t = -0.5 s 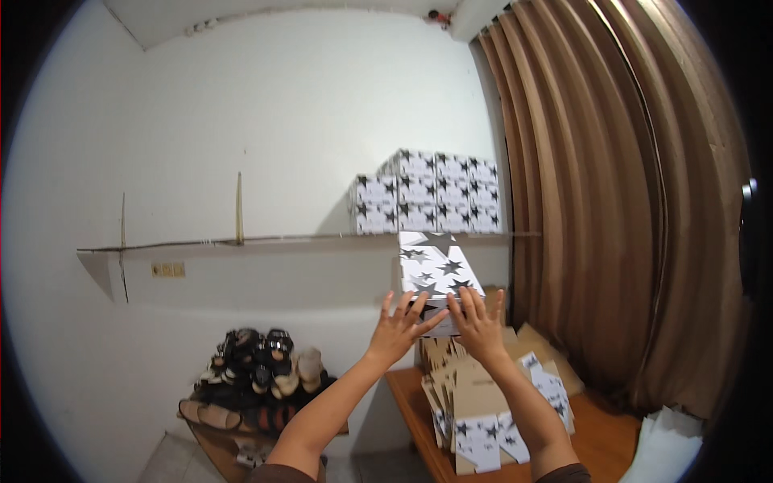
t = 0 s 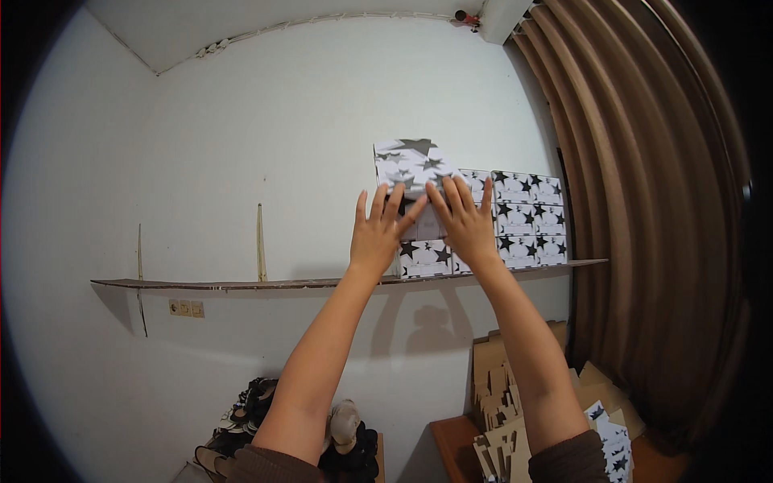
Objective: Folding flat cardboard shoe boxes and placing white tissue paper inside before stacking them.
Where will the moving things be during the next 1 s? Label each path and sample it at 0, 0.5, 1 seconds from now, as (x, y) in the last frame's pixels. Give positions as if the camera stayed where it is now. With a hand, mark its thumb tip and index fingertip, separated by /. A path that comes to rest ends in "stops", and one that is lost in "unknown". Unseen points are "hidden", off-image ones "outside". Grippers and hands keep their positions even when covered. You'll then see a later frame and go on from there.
left hand: (393, 232)/(425, 199) (395, 213)/(414, 172) (405, 205)/(406, 174)
right hand: (451, 214)/(431, 183) (442, 212)/(421, 165) (441, 203)/(424, 164)

